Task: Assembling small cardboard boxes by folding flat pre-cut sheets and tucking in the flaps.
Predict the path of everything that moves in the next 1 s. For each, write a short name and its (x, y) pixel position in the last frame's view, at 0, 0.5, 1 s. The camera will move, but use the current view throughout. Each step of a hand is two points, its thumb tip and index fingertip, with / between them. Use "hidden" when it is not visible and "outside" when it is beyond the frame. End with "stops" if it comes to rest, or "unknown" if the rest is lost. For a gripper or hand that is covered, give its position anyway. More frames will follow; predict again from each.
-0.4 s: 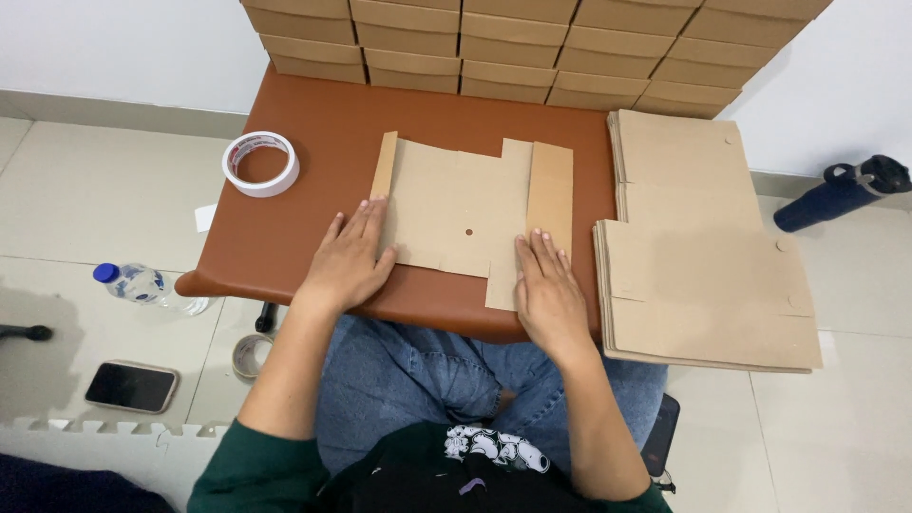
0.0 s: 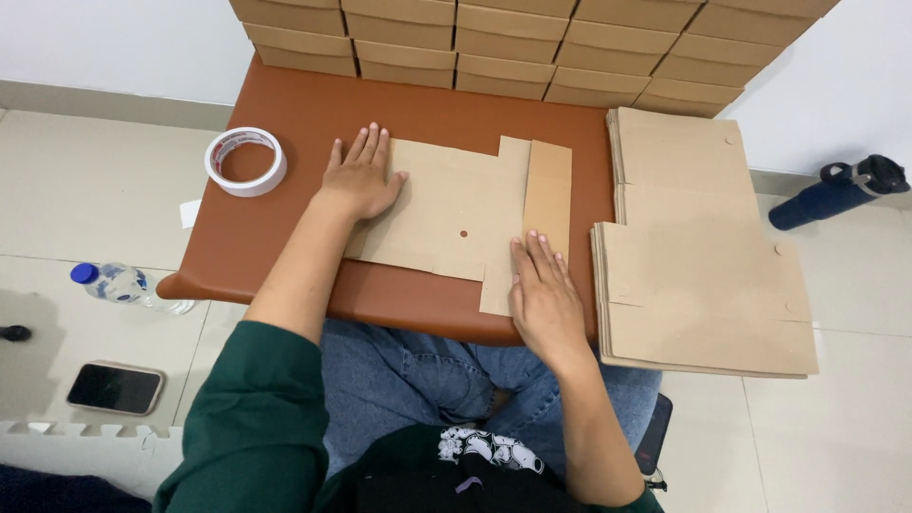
left hand: (403, 174)/(384, 136) (340, 227)/(333, 223) (430, 261)/(449, 199)
right hand: (519, 280)/(514, 245) (504, 282)/(502, 247) (502, 280)/(515, 227)

